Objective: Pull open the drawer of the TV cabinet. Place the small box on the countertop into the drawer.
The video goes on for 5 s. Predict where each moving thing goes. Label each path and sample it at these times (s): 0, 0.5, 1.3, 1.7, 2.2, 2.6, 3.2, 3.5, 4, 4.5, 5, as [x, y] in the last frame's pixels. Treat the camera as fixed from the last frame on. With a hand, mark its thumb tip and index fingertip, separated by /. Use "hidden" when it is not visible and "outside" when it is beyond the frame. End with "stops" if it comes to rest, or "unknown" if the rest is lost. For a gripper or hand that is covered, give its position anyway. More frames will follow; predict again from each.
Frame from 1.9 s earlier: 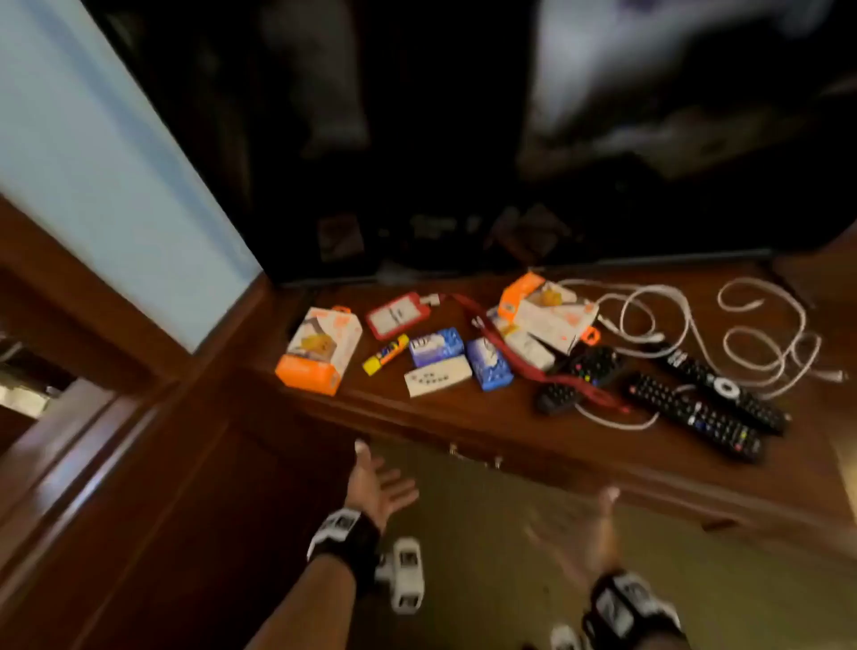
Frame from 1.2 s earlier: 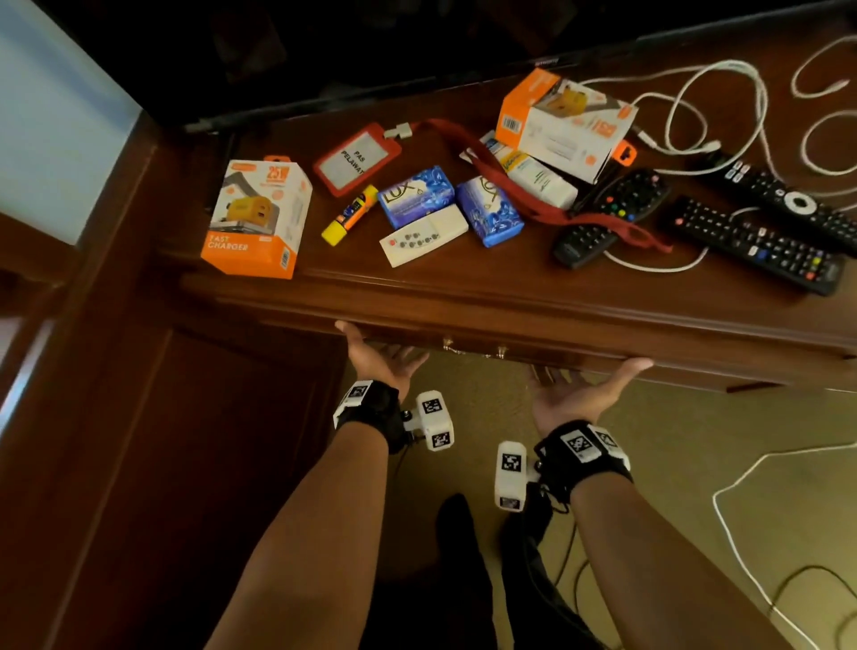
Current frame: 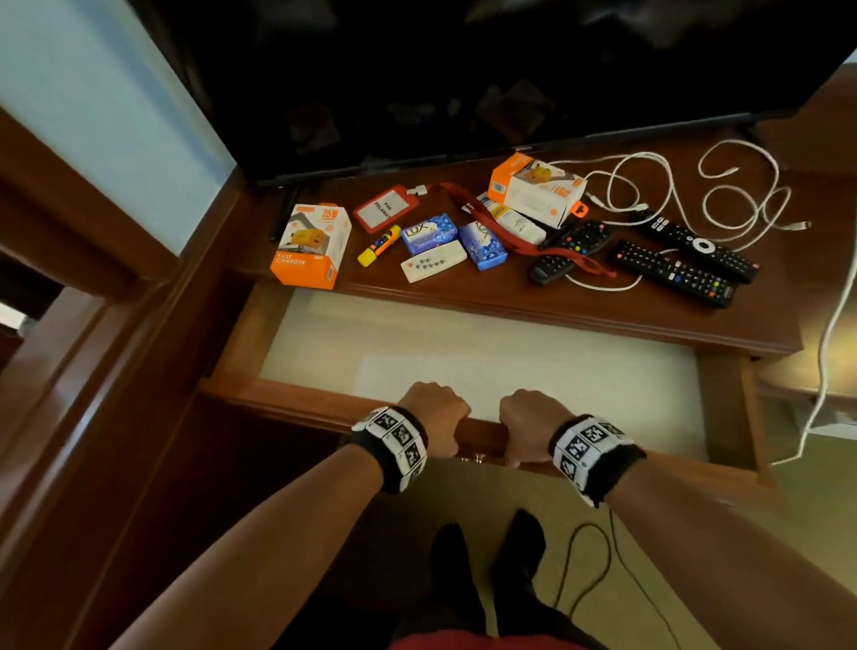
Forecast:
blue soap box: [428, 233] [428, 233] [409, 193] [301, 371] [277, 381] [262, 391] [264, 383] stops
blue soap box: [482, 245] [482, 245] [459, 224] [337, 367] [314, 387] [289, 394] [288, 387] stops
orange and white charger box: [312, 245] [312, 245] [312, 245] [312, 245] [312, 245] [312, 245] [324, 255] [335, 268] [328, 252] [303, 390] [341, 377]
orange and white charger box: [537, 189] [537, 189] [537, 189] [537, 189] [537, 189] [537, 189] [537, 189] [513, 172] [508, 159] [343, 349] [394, 373]
left hand: [450, 441]/[450, 431] [439, 324]/[438, 319] [413, 207]/[415, 182] [306, 377]/[313, 360] [270, 371]/[283, 362] [260, 369]/[274, 359] [317, 209]/[314, 202] [350, 221]/[330, 197] [342, 212]/[328, 173] [336, 349]/[323, 350] [363, 349]/[360, 338]
right hand: [514, 466]/[517, 439] [490, 351]/[495, 346] [458, 258]/[455, 199] [330, 395]/[347, 357] [326, 396]/[331, 372] [302, 391]/[307, 378] [412, 231]/[402, 235] [490, 188]/[528, 148] [494, 184]/[527, 122] [368, 361]/[338, 318] [414, 404]/[377, 365]

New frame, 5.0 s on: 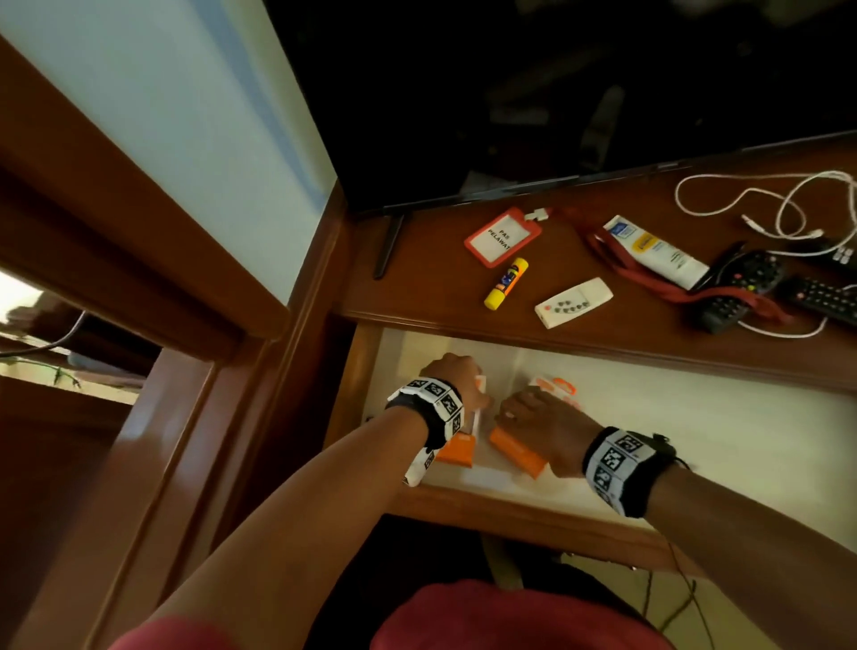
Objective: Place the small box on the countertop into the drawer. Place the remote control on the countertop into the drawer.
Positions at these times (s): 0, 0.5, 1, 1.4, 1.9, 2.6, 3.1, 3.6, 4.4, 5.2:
orange and white charger box: [462, 432] [461, 437] [450, 445] [464, 427] stops
orange and white charger box: [532, 432] [526, 431] [506, 452] [521, 451] stops
rounded black remote: [739, 290] [739, 290] [739, 290] [739, 290] [790, 266] outside [607, 432] [565, 457] [596, 448] [596, 448]
black remote with many buttons: [826, 300] [826, 300] [826, 300] [826, 300] [835, 289] outside [660, 435] [589, 463] [585, 455] [585, 455]
black remote with white ring: outside outside outside outside outside outside outside outside outside [837, 243]
small white remote: [573, 303] [573, 303] [573, 303] [573, 303] [573, 303] [573, 303] [573, 303] [573, 303] [573, 303] [615, 369]
left hand: [488, 401]/[476, 384] [463, 421]/[478, 390] [456, 424]/[467, 407] [574, 340]/[573, 346] [794, 274]/[778, 251] outside/[832, 96] [634, 411]/[612, 361] [581, 431]/[559, 401] [624, 321]/[625, 319] [610, 294]/[607, 241]
right hand: [561, 469]/[505, 419] [543, 430]/[529, 380] [510, 449]/[503, 400] [618, 353]/[601, 345] [836, 304]/[828, 279] outside [633, 410]/[631, 373] [587, 418]/[603, 423] [708, 357]/[690, 362] outside

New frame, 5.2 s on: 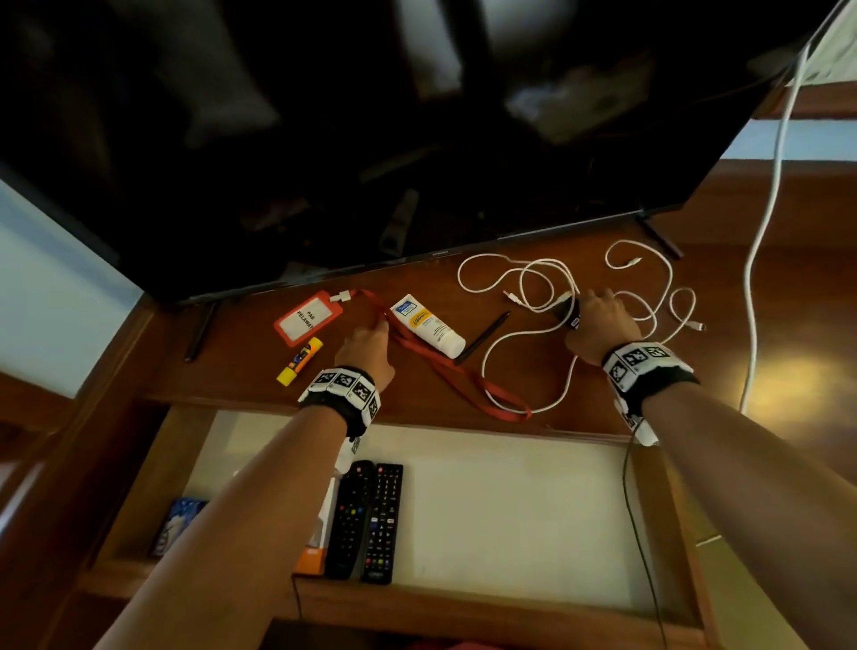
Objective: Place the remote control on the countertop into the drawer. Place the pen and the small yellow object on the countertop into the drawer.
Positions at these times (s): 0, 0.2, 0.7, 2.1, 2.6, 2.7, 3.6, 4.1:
black remote with white ring: [573, 312] [588, 292] [474, 446] [422, 525] stops
small white remote: [380, 437] [388, 454] [409, 496] [396, 548] stops
yellow glue stick: [299, 360] [299, 360] [299, 360] [299, 360] [329, 377] [336, 381] [410, 421] [454, 515]
black pen: [482, 336] [482, 336] [482, 336] [482, 336] [484, 336] [485, 336] [490, 335] [484, 526]
left hand: [383, 367]/[383, 320] [380, 350]/[382, 319] [424, 455]/[426, 449] [399, 484]/[400, 479] [321, 368]/[306, 332] [319, 366]/[308, 336] [414, 418]/[424, 407] [455, 521]/[459, 507]
right hand: [574, 335]/[583, 309] [582, 312]/[603, 284] [452, 410]/[469, 367] [425, 496]/[429, 469] [474, 326]/[484, 324] [471, 328]/[493, 314] [498, 350]/[491, 351] [483, 523]/[491, 526]

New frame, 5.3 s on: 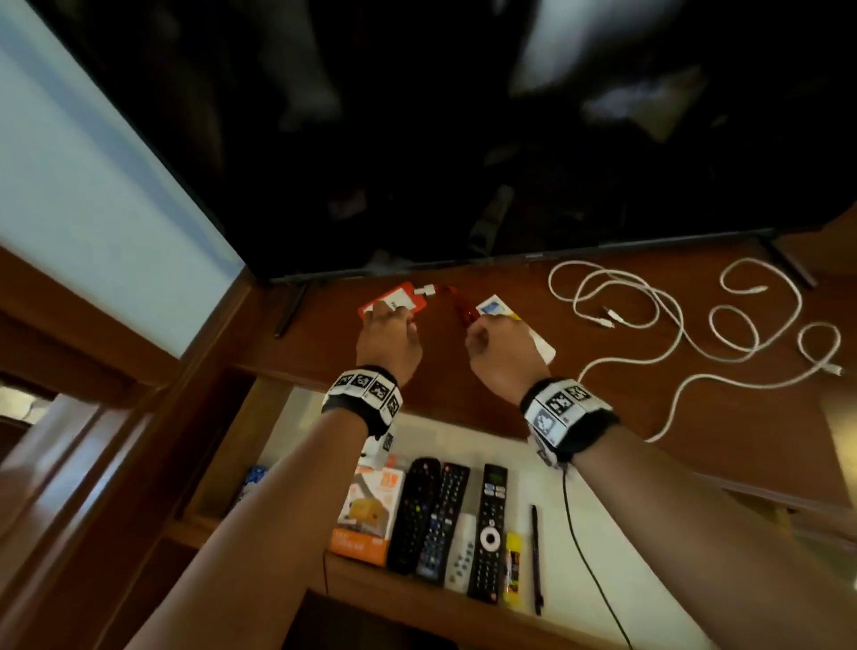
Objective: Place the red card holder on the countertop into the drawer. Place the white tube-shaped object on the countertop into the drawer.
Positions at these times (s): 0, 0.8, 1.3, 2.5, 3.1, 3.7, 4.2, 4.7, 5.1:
red card holder with lanyard: [392, 303] [390, 345] [446, 271] [504, 312] [534, 317] [584, 565] [556, 585] [565, 579] [565, 579]
left hand: [410, 325]/[407, 318] [381, 347]/[383, 338] [436, 272]/[441, 242] [488, 299]/[507, 276] [509, 368]/[532, 355] [503, 573]/[492, 518] [504, 570]/[488, 518] [517, 462]/[519, 466] [539, 316]/[502, 304]
right hand: [475, 341]/[468, 341] [437, 291]/[432, 290] [461, 320]/[454, 336] [558, 289]/[535, 294] [574, 335]/[536, 293] [578, 525]/[575, 524] [555, 547]/[561, 557] [588, 487]/[569, 490] [644, 335]/[640, 321]

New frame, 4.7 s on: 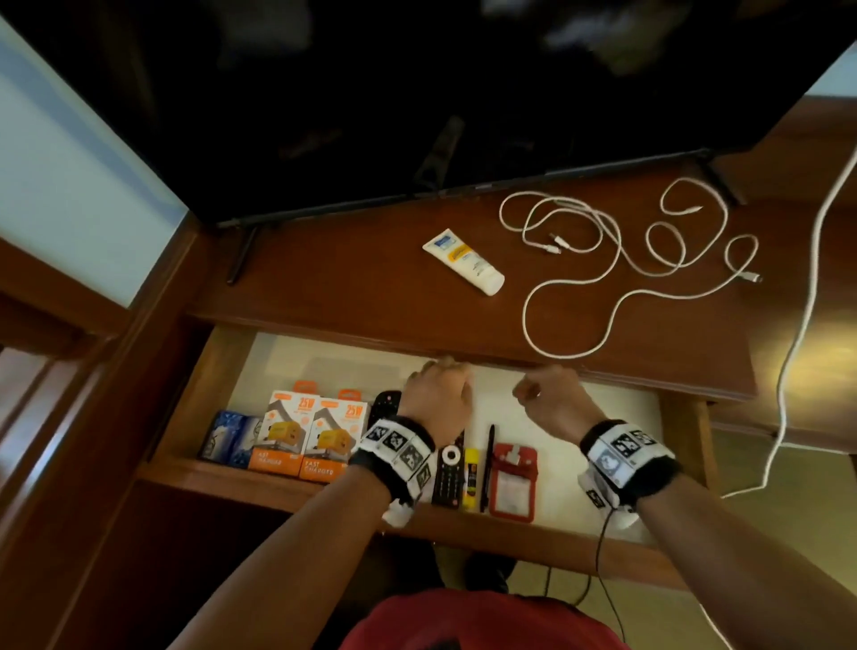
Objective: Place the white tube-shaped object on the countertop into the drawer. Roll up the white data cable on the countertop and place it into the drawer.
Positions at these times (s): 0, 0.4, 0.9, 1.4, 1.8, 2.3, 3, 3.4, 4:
white tube: [463, 261] [465, 265] [464, 269] [560, 467] [576, 459] [567, 447] stops
white data cable: [556, 224] [556, 224] [557, 217] [579, 251] [591, 269] [593, 272] [519, 222] [578, 151] [505, 102]
white data cable: [666, 255] [666, 255] [666, 255] [694, 268] [718, 276] [820, 259] [558, 348] stops
left hand: [467, 378]/[470, 384] [485, 241]/[450, 233] [482, 262]/[441, 238] [571, 480]/[571, 416] [573, 478]/[563, 415] [543, 323]/[540, 331] [501, 87]/[517, 126] [521, 63]/[564, 100] [517, 57]/[543, 72]
right hand: [533, 396]/[516, 401] [583, 252]/[580, 240] [612, 237]/[601, 230] [641, 279]/[630, 283] [656, 299]/[644, 304] [646, 240]/[643, 255] [546, 222]/[548, 228] [584, 108]/[561, 114] [499, 189]/[486, 186]

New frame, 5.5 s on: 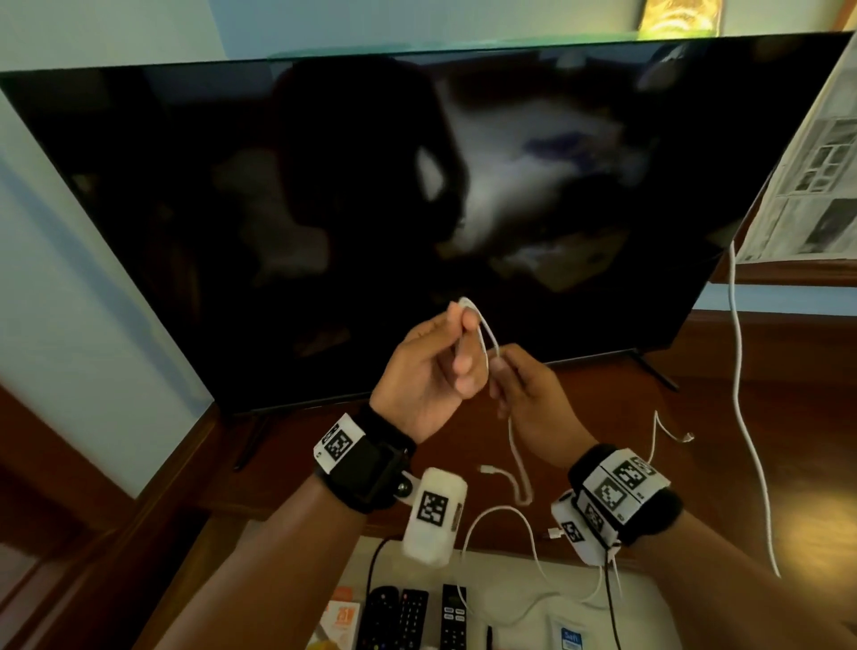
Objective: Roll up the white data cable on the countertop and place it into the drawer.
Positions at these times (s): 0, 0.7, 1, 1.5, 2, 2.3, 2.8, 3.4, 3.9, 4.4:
white data cable: [485, 342] [482, 367] [478, 351] [477, 380] [501, 375] [518, 355] [481, 378] [496, 367] [488, 372] [509, 367]
left hand: [461, 310]/[479, 330] [480, 343]/[491, 383] [477, 308]/[495, 329] [496, 326]/[474, 399] [493, 334]/[518, 362] [496, 337]/[520, 367] [481, 341]/[468, 373] [489, 331]/[478, 368] [481, 336]/[475, 369] [479, 350]/[495, 355]
right hand: [495, 359]/[483, 375] [508, 340]/[506, 350] [476, 386]/[473, 408] [490, 374]/[487, 372] [515, 338]/[518, 339] [531, 327]/[537, 334] [514, 360]/[500, 358] [514, 352]/[496, 336] [499, 348]/[499, 325] [521, 339]/[521, 354]

